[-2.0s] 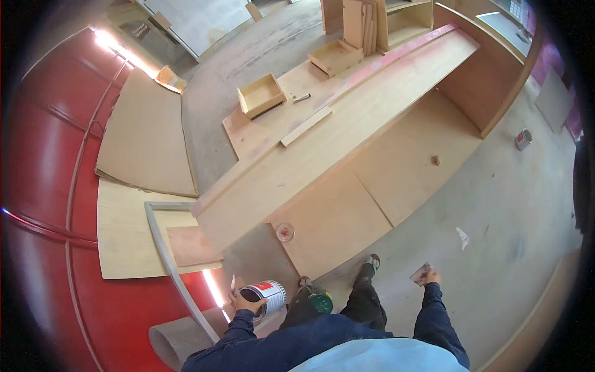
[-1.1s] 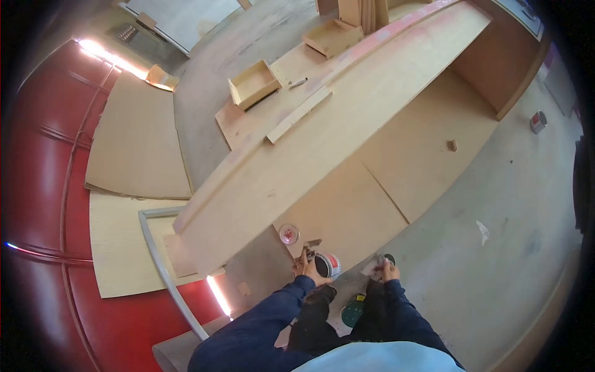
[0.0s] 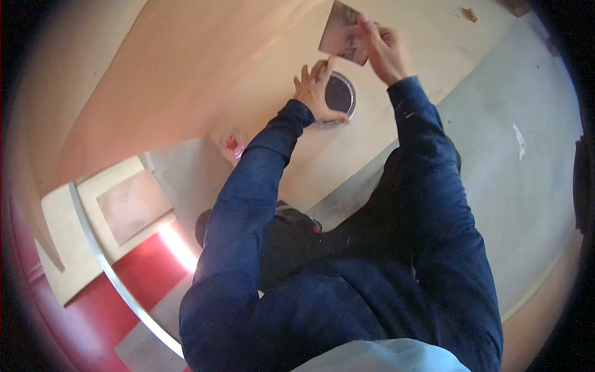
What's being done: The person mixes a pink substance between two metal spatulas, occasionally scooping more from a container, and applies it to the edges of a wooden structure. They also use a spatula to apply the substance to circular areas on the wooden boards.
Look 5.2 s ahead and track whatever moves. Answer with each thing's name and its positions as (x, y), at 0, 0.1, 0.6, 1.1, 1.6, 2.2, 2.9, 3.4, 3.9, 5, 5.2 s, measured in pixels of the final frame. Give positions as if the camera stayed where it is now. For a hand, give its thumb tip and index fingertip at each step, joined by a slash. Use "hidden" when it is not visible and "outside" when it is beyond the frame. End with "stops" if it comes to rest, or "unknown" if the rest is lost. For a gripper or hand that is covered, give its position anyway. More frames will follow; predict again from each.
metal spatula with crusted grip edge: (325, 67) (302, 56) (197, 131) (166, 185) (267, 169) (222, 161) (305, 182) (287, 190) (233, 162) (288, 203) (281, 204)
smooth metal spatula: (344, 33) (343, 33) (299, 78) (184, 230) (220, 152) (243, 137) (326, 111) (312, 131) (272, 103) hidden hidden
left hand: (340, 113)/(326, 67) (327, 100)/(307, 65) (198, 150)/(168, 131) (164, 178)/(180, 174) (225, 157)/(246, 157) (215, 163)/(216, 158) (306, 173)/(301, 172) (284, 177)/(283, 156) (204, 155)/(221, 158) (279, 194)/(274, 186) (273, 196)/(271, 186)
right hand: (354, 22)/(350, 37) (348, 23)/(347, 32) (306, 82)/(319, 37) (226, 216)/(191, 240) (241, 153)/(205, 150) (247, 141)/(240, 131) (332, 119)/(336, 110) (307, 136)/(313, 125) (268, 113)/(269, 88) (340, 97)/(337, 94) (342, 92)/(340, 91)

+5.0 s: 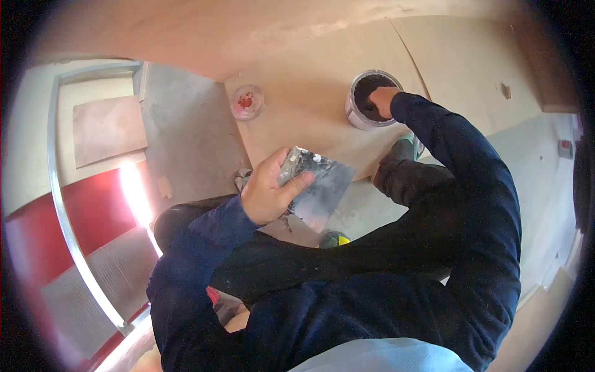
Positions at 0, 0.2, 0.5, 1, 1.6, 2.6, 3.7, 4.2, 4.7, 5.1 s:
metal spatula with crusted grip edge: (316, 188) (314, 187) (306, 180) (289, 151) (273, 101) (316, 101) (275, 100) (320, 109) (265, 132) (300, 129)
smooth metal spatula: hidden hidden hidden hidden (391, 91) (410, 60) (358, 78) (387, 137) (344, 175) (412, 41)
left hand: (311, 174)/(306, 163) (310, 172)/(307, 162) (300, 168)/(296, 158) (285, 140)/(284, 127) (269, 97)/(264, 85) (292, 92)/(307, 87) (225, 107)/(245, 76) (291, 108)/(316, 100) (215, 127)/(247, 98) (265, 119)/(292, 105)
right hand: (381, 108)/(377, 104) (381, 106)/(378, 103) (373, 103)/(370, 101) (367, 102)/(370, 101) (382, 90)/(383, 86) (422, 74)/(410, 53) (379, 104)/(349, 93) (385, 191)/(364, 136) (356, 164)/(319, 161) (412, 73)/(405, 41)

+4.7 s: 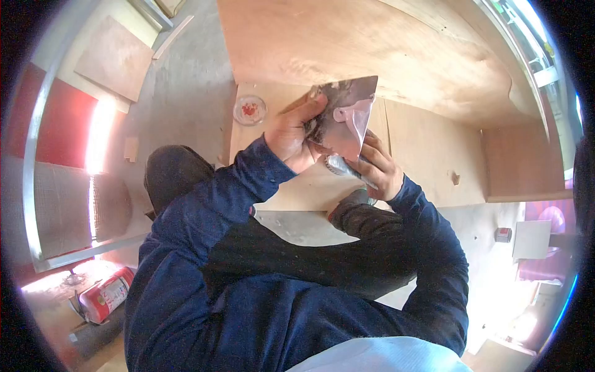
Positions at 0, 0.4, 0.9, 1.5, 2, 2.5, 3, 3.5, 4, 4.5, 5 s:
metal spatula with crusted grip edge: (343, 114) (336, 131) (321, 106) hidden hidden (198, 55) (191, 65) (192, 50) (244, 56) (243, 46) (238, 52)
smooth metal spatula: (353, 168) (414, 111) (384, 117) (331, 130) (266, 132) (259, 121) (256, 122) (252, 99) (285, 73) (286, 68) (295, 71)
left hand: (318, 95)/(342, 93) (321, 114)/(337, 115) (301, 86)/(318, 81) (195, 50)/(210, 42) (166, 54)/(168, 43) (159, 49)/(171, 43) (151, 52)/(167, 42) (164, 45)/(183, 39) (223, 47)/(230, 40) (231, 39)/(227, 36) (217, 40)/(223, 30)
right hand: (359, 166)/(346, 152) (407, 127)/(409, 110) (395, 125)/(388, 110) (339, 135)/(324, 127) (267, 137)/(264, 129) (261, 130)/(256, 118) (259, 127)/(254, 118) (257, 97)/(253, 89) (288, 91)/(286, 58) (299, 92)/(282, 69) (300, 92)/(288, 65)

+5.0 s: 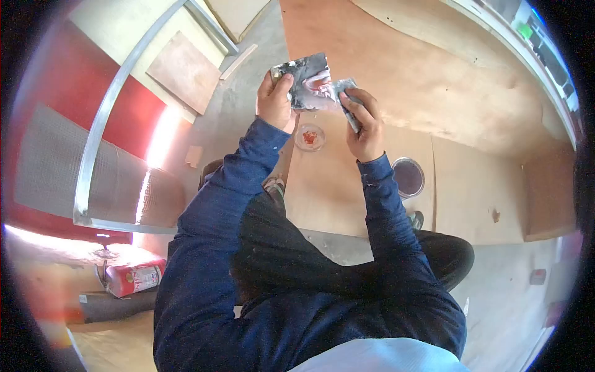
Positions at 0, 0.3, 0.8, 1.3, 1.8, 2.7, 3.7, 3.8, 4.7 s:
metal spatula with crusted grip edge: (305, 82) (295, 80) (307, 85) (287, 72) (331, 109) (293, 80) (301, 86) (298, 83) (279, 77)
smooth metal spatula: (348, 100) (335, 100) (347, 99) (337, 108) (382, 99) (342, 105) (344, 95) (352, 95) (364, 92)
left hand: (290, 71)/(294, 64) (282, 74)/(281, 70) (291, 76)/(294, 70) (270, 74)/(267, 67) (319, 100)/(316, 88) (278, 79)/(278, 66) (286, 79)/(292, 69) (283, 79)/(287, 71) (258, 76)/(257, 68)
right hand: (352, 118)/(343, 95) (342, 117)/(328, 99) (354, 114)/(342, 96) (359, 104)/(352, 99) (404, 101)/(395, 90) (338, 118)/(330, 99) (357, 113)/(340, 93) (365, 110)/(348, 91) (361, 102)/(360, 86)

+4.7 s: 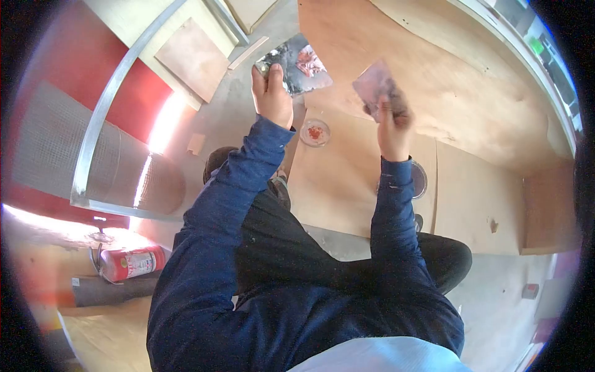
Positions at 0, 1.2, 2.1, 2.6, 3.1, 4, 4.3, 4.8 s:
metal spatula with crusted grip edge: (296, 67) (325, 85) (327, 88) (315, 73) (335, 90) (322, 86) (324, 76) (318, 81)
smooth metal spatula: (379, 91) (369, 94) (360, 93) (361, 109) (395, 95) (360, 98) (371, 108) (356, 105)
left hand: (275, 64)/(274, 57) (312, 83)/(308, 74) (314, 81)/(320, 71) (297, 73)/(292, 66) (320, 82)/(324, 76) (311, 76)/(313, 67) (302, 71)/(306, 61) (306, 80)/(297, 69)
right hand: (375, 100)/(376, 85) (369, 106)/(368, 93) (382, 117)/(366, 93) (387, 108)/(382, 108) (406, 115)/(406, 102) (379, 114)/(358, 92) (380, 116)/(375, 94) (373, 108)/(369, 105)

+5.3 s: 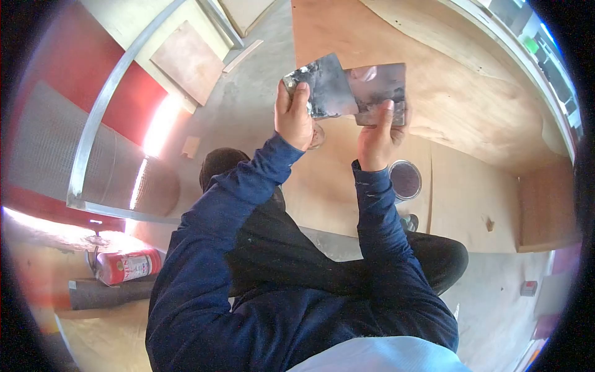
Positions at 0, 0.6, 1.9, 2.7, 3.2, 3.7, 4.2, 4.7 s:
metal spatula with crusted grip edge: (323, 87) (318, 88) (357, 91) (324, 84) (319, 82) (315, 79) (342, 95) (332, 88)
smooth metal spatula: (378, 93) (375, 96) (402, 102) (381, 95) (365, 103) (353, 109) (401, 104) (366, 119)
left hand: (301, 85)/(306, 77) (298, 84)/(299, 79) (348, 93)/(339, 81) (306, 78)/(307, 69) (298, 78)/(302, 63) (304, 80)/(298, 71) (325, 89)/(328, 86) (316, 85)/(316, 76)
right hand: (389, 103)/(391, 95) (384, 113)/(374, 94) (418, 104)/(411, 99) (388, 112)/(378, 92) (370, 113)/(363, 91) (370, 109)/(366, 106) (416, 108)/(412, 99) (369, 117)/(369, 105)

